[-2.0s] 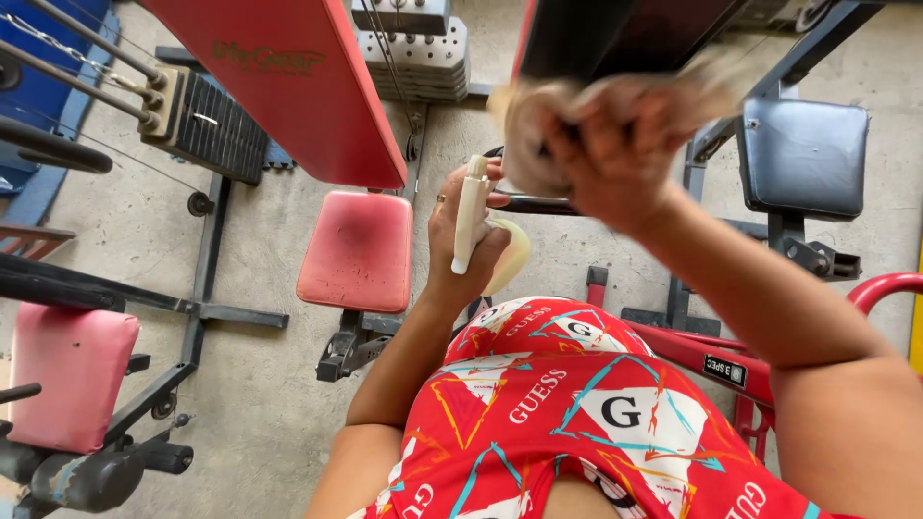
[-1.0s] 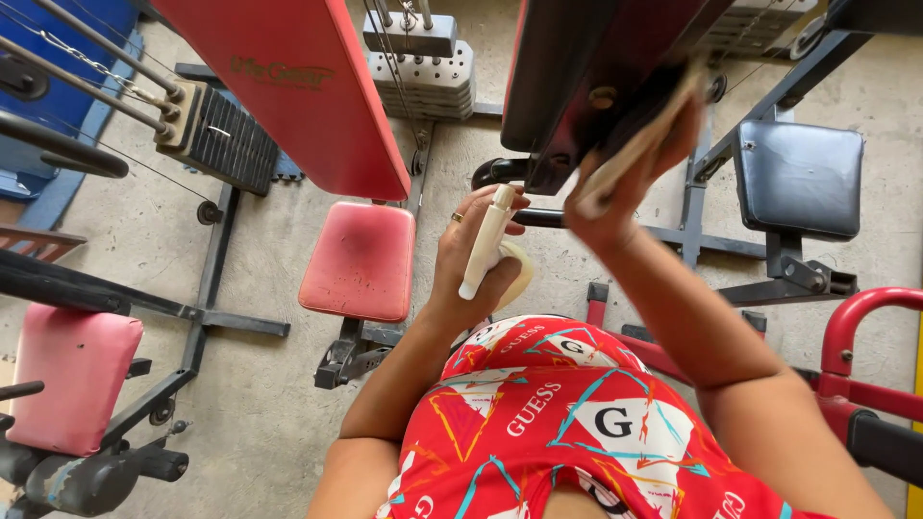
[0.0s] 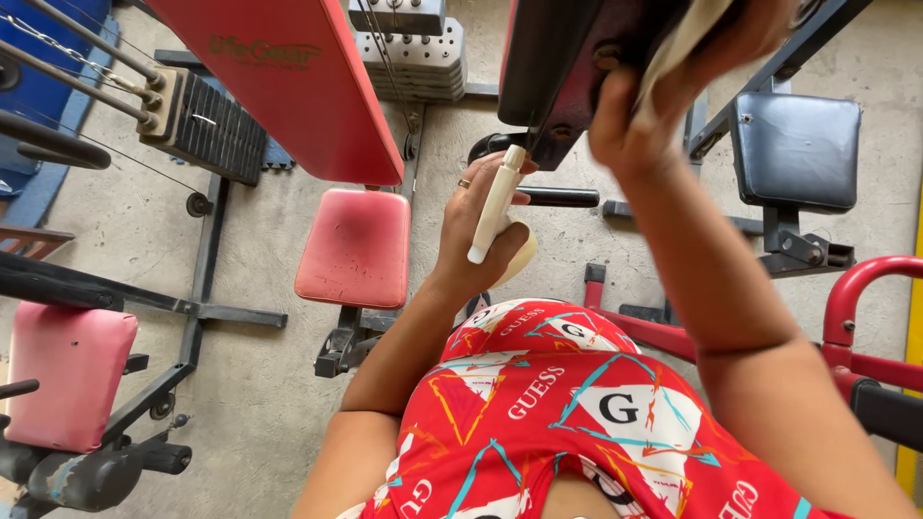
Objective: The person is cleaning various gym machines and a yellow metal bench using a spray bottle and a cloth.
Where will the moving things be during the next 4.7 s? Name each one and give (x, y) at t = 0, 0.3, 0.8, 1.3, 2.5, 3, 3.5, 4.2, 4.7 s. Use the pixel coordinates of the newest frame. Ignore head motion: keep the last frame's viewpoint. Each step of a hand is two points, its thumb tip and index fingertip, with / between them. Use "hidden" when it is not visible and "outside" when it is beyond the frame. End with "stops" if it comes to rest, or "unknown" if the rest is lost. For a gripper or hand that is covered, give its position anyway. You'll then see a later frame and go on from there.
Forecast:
white and pale yellow spray bottle: (502, 221) (481, 206) (455, 206) (416, 198) (447, 63) (456, 67) (437, 71) (422, 99) (411, 128)
white and dark purple cloth: (685, 43) (591, 168) (578, 75) (548, 41) outside outside (608, 12) (536, 111) (568, 78)
left hand: (515, 227)/(525, 158) (496, 214)/(503, 146) (475, 219)/(475, 147) (449, 209)/(447, 148) (493, 63)/outside (502, 86)/outside (475, 90)/outside (444, 115)/(448, 47) (432, 142)/(441, 62)
right hand: (597, 105)/(720, 35) (551, 197)/(582, 152) (542, 130)/(549, 88) (597, 78)/(607, 51) (728, 1)/outside (581, 27)/outside (547, 91)/(545, 60) (499, 152)/(480, 121) (499, 106)/(506, 47)

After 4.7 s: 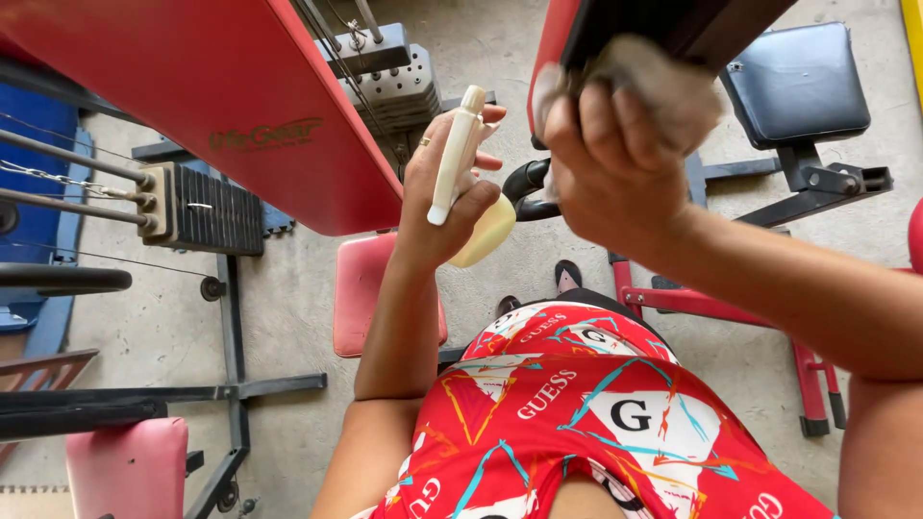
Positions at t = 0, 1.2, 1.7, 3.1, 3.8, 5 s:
white and pale yellow spray bottle: (466, 177) (442, 218) (485, 220) (510, 259) (559, 272) (843, 357)
white and dark purple cloth: (642, 89) (518, 162) (585, 222) (578, 192) (610, 211) outside
left hand: (489, 185)/(485, 104) (460, 217)/(444, 159) (498, 216)/(486, 172) (520, 248)/(502, 215) (576, 269)/(569, 238) (830, 372)/(921, 366)
right hand: (564, 134)/(567, 76) (490, 189)/(499, 169) (579, 240)/(576, 230) (571, 208)/(561, 188) (633, 176)/(608, 182) outside

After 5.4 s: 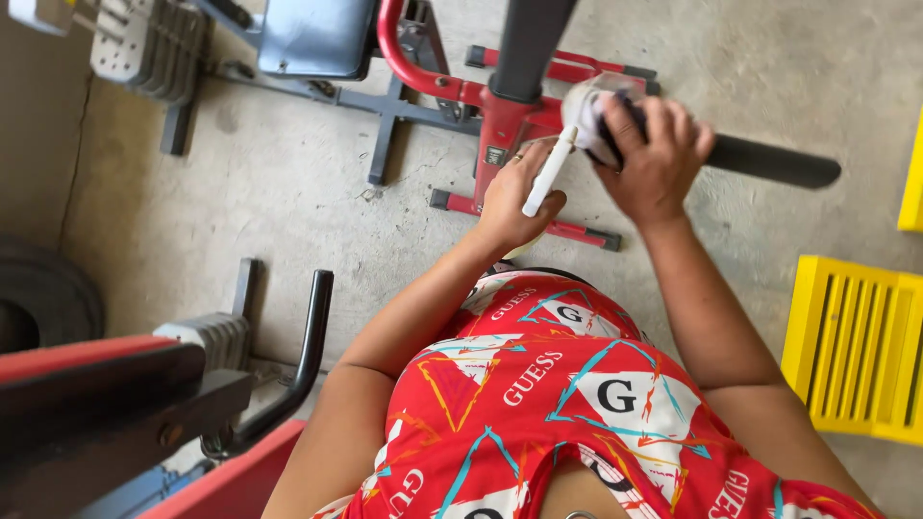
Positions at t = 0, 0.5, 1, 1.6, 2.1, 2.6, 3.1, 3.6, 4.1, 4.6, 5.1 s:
white and pale yellow spray bottle: (542, 185) (513, 191) (503, 198) (543, 206) (573, 216) (627, 205) (580, 191) (642, 202) (635, 205) (570, 194) (612, 202)
white and dark purple cloth: (603, 118) (594, 98) (568, 111) (762, 145) (632, 101) (808, 123) (616, 104) (717, 168) (765, 159) (630, 116) (753, 149)
left hand: (554, 196)/(561, 138) (529, 187)/(527, 140) (516, 195)/(518, 146) (551, 216)/(575, 169) (581, 226)/(610, 181) (635, 218)/(669, 175) (592, 187)/(591, 142) (652, 202)/(659, 157) (642, 202)/(643, 156) (581, 187)/(567, 146) (618, 212)/(650, 176)
right hand: (596, 140)/(615, 96) (562, 100)/(597, 93) (554, 123)/(556, 86) (715, 152)/(752, 122) (623, 103)/(654, 91) (795, 127)/(799, 130) (599, 121)/(618, 82) (704, 116)/(693, 153) (724, 192)/(698, 174) (608, 130)/(586, 99) (732, 180)/(746, 111)

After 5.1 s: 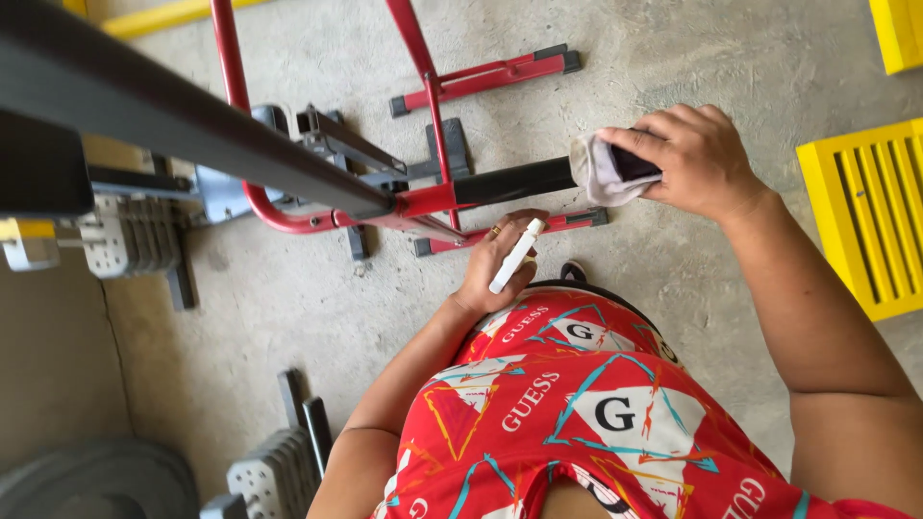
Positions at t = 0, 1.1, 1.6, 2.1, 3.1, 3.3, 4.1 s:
white and pale yellow spray bottle: (516, 258) (662, 218) (771, 164) (811, 49) outside outside outside
white and dark purple cloth: (617, 164) (681, 132) (807, 67) outside outside outside outside
left hand: (527, 263)/(539, 222) (674, 223)/(680, 197) (777, 170)/(781, 133) (817, 46)/outside outside outside outside
right hand: (617, 193)/(589, 139) (699, 140)/(663, 144) (862, 40)/(791, 49) outside outside unknown

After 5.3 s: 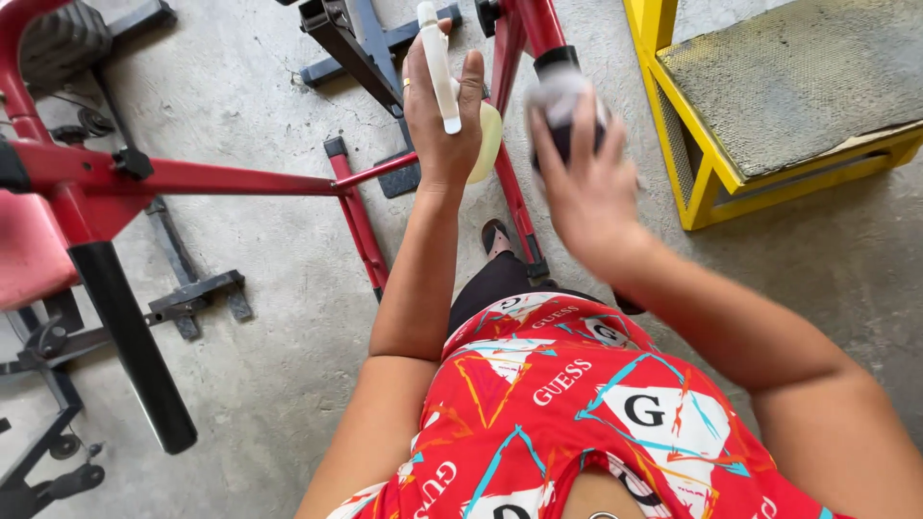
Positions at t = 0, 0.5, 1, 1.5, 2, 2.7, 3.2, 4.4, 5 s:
white and pale yellow spray bottle: (454, 94) (492, 111) (536, 193) (570, 279) (552, 299) (484, 76) (470, 21) outside outside
white and dark purple cloth: (565, 118) (542, 56) (607, 148) (626, 240) (555, 181) (531, 10) outside outside outside
left hand: (476, 59)/(442, 26) (520, 88)/(491, 49) (564, 174)/(537, 137) (598, 269)/(571, 236) (576, 282)/(545, 255) (519, 64)/(489, 28) (503, 5)/outside outside outside
right hand: (545, 171)/(535, 109) (554, 122)/(557, 17) (596, 160)/(557, 144) (608, 290)/(613, 229) (582, 210)/(595, 148) (524, 39)/(552, 33) outside outside outside

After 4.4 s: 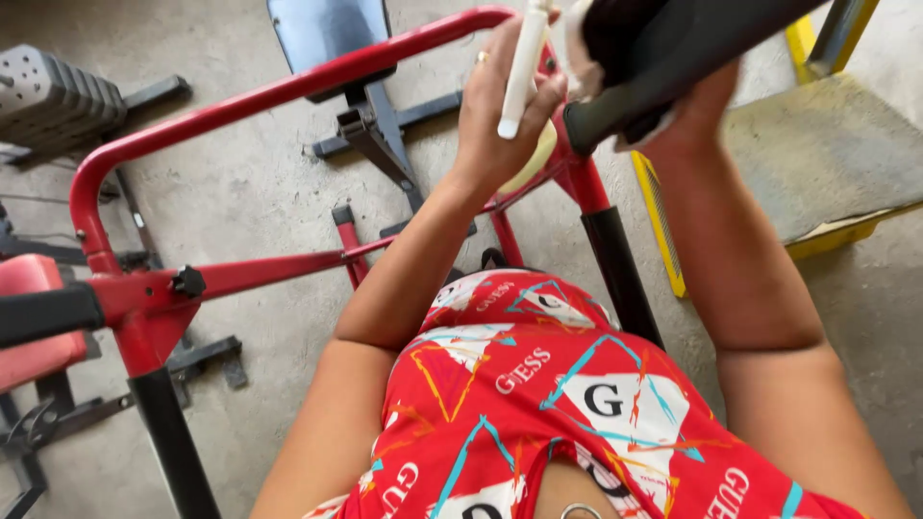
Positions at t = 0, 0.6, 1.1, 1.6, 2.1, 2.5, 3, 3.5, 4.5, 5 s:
white and pale yellow spray bottle: (526, 97) (505, 61) (515, 49) (536, 25) (541, 9) (529, 2) (544, 37) (470, 57) (404, 117) (328, 141)
white and dark purple cloth: (620, 58) (619, 85) (643, 66) (726, 62) (823, 56) (630, 24) (761, 4) (613, 121) (531, 9) (372, 46)
left hand: (564, 79)/(546, 6) (551, 47)/outside (563, 33)/outside (590, 19)/outside outside outside (591, 17)/outside (506, 37)/outside (411, 137)/(422, 84) (338, 132)/(325, 94)
right hand: (707, 12)/(625, 14) (594, 101)/(630, 63) (604, 66)/(648, 31) unknown

